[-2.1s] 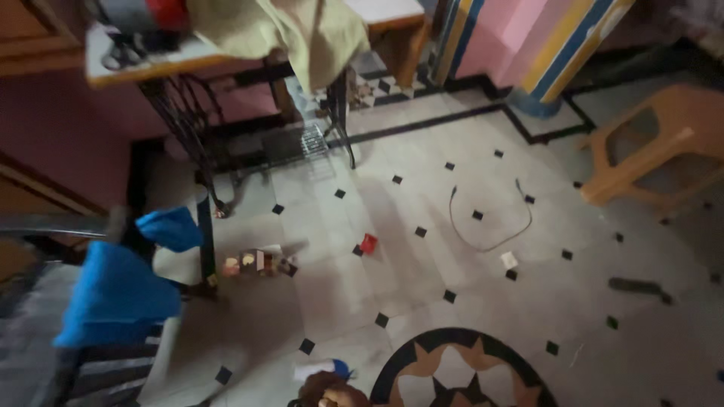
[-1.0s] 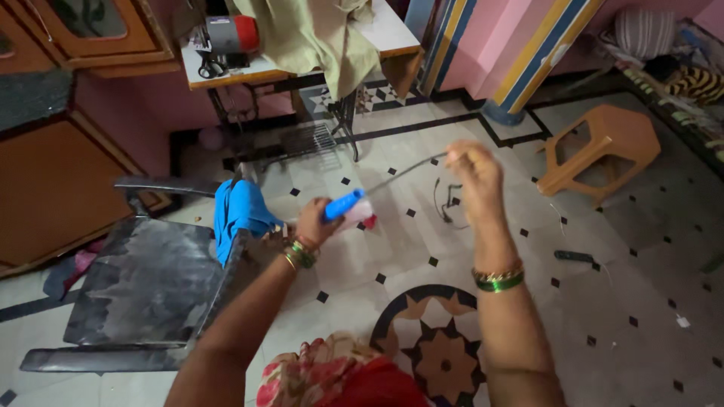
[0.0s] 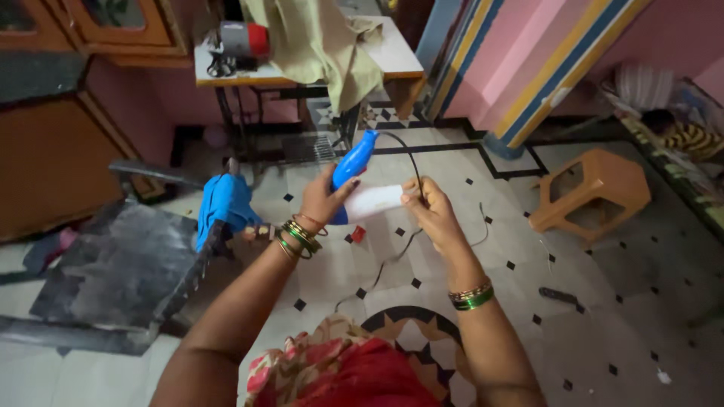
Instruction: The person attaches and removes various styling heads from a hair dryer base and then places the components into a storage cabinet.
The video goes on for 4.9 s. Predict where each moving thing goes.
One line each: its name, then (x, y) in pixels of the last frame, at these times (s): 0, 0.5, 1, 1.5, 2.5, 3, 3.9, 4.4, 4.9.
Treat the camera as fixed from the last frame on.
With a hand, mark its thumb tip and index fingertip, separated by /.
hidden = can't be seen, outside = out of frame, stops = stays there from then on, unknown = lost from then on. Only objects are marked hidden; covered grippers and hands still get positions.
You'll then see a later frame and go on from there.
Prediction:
blue and white hair dryer with black cord: (358, 188) (350, 183) (355, 171) (342, 145) (335, 142) (353, 162) (334, 169) (319, 155) (321, 157)
left hand: (356, 183)/(341, 171) (337, 168)/(336, 162) (369, 211)/(321, 136) (361, 176)/(306, 119) (354, 170)/(307, 116) (359, 193)/(335, 126) (330, 163)/(315, 145) (315, 152)/(295, 138) (315, 150)/(298, 136)
right hand: (402, 198)/(405, 190) (371, 204)/(375, 168) (371, 200)/(380, 169) (383, 160)/(382, 159) (352, 191)/(351, 200) (369, 187)/(357, 179) (361, 192)/(358, 194) (367, 187)/(368, 186) (367, 175)/(365, 181)

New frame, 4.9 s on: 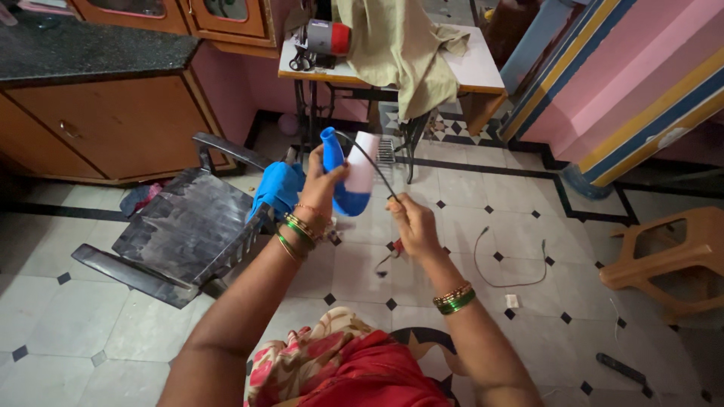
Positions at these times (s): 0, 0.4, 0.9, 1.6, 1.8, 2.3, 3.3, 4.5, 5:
blue and white hair dryer with black cord: (350, 174) (357, 149) (392, 194) (385, 221) (366, 244) (350, 239) (376, 202) (368, 222) (361, 211)
left hand: (346, 166)/(333, 148) (340, 149)/(331, 137) (362, 169)/(372, 161) (372, 190)/(386, 190) (368, 191)/(385, 204) (367, 194)/(376, 199) (378, 221)/(369, 188) (358, 216)/(376, 194) (359, 211)/(366, 188)
right hand: (391, 203)/(389, 207) (369, 221)/(369, 229) (394, 206)/(390, 202) (416, 198)/(410, 189) (410, 196)/(408, 192) (384, 216)/(389, 182) (404, 177)/(404, 165) (415, 214)/(417, 205) (435, 182)/(442, 180)

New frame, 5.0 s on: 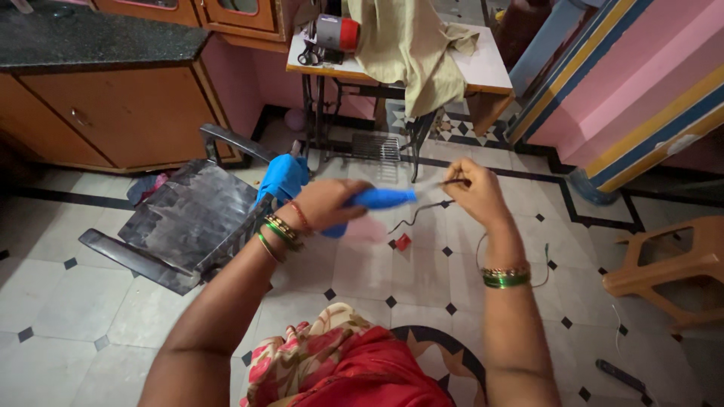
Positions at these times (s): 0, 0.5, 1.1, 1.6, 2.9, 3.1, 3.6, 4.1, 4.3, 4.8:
blue and white hair dryer with black cord: (365, 211) (362, 167) (375, 172) (376, 196) (373, 170) (370, 168) (373, 188) (373, 225) (370, 215) (375, 205)
left hand: (364, 211)/(371, 189) (356, 168)/(349, 142) (368, 191)/(369, 156) (364, 205)/(382, 181) (375, 180)/(358, 155) (369, 174)/(354, 152) (368, 194)/(365, 167) (370, 187)/(391, 199) (355, 164)/(385, 181) (372, 197)/(382, 160)
right hand: (440, 184)/(447, 181) (376, 212)/(366, 223) (353, 240)/(364, 239) (471, 149)/(474, 156) (353, 222)/(353, 214) (354, 223)/(359, 219) (400, 205)/(403, 200) (404, 184)/(398, 182) (402, 188)/(397, 185) (398, 188)/(396, 194)

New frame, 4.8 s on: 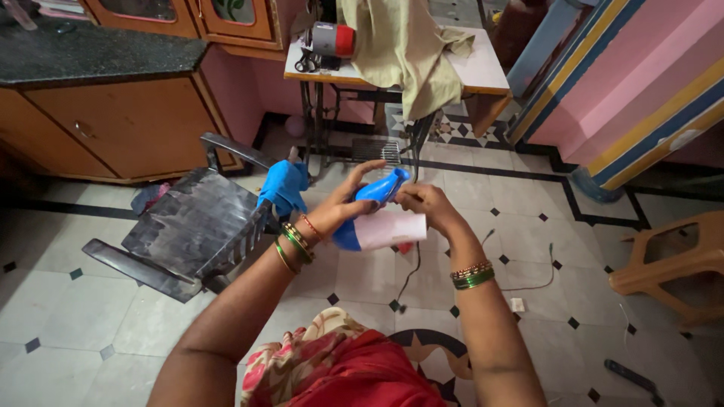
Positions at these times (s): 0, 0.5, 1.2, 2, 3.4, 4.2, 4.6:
blue and white hair dryer with black cord: (377, 215) (360, 195) (339, 168) (390, 210) (394, 239) (358, 214) (339, 184)
left hand: (373, 207)/(382, 170) (346, 172)/(357, 169) (324, 150)/(315, 147) (374, 177)/(382, 183) (380, 235)/(392, 188) (366, 201)/(357, 172) (334, 172)/(312, 160)
right hand: (399, 197)/(398, 203) (431, 182)/(435, 181) (392, 221)/(391, 218) (381, 228)/(384, 226) (404, 200)/(406, 194) (409, 198)/(406, 202) (394, 222)/(388, 223)

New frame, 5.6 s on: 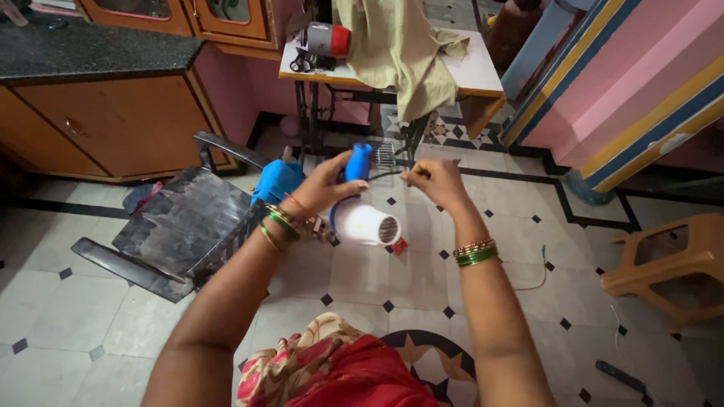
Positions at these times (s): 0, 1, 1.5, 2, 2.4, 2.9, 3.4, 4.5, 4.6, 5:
blue and white hair dryer with black cord: (360, 203) (345, 148) (357, 188) (330, 159) (352, 168) (373, 205) (354, 195) (313, 205) (295, 210) (192, 244)
left hand: (362, 183)/(356, 156) (315, 131)/(323, 136) (351, 158)/(341, 159) (312, 147)/(296, 148) (318, 151)/(323, 155) (369, 176)/(366, 173) (357, 169)/(339, 168) (288, 194)/(286, 187) (270, 208)/(266, 193) (195, 294)/(164, 214)
right hand: (402, 177)/(413, 180) (351, 209)/(348, 209) (403, 159)/(407, 157) (349, 217)/(357, 215) (360, 221)/(363, 218) (393, 182)/(389, 180) (369, 192)/(367, 186) (333, 229)/(327, 199) (323, 230)/(310, 204) (232, 254)/(195, 246)

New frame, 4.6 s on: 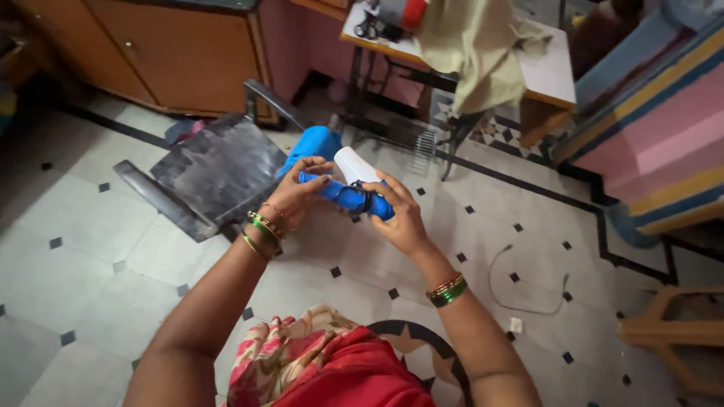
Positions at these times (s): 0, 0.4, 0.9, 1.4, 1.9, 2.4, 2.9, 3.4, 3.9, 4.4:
blue and white hair dryer with black cord: (350, 187) (248, 197) (110, 214) (22, 181) outside outside outside outside outside outside
left hand: (326, 179)/(324, 162) (239, 244)/(228, 161) (120, 252)/(93, 178) (51, 221)/(5, 156) outside outside outside outside outside outside
right hand: (373, 214)/(368, 185) (283, 216)/(253, 201) (144, 211)/(90, 208) (49, 168)/outside outside outside outside outside outside outside

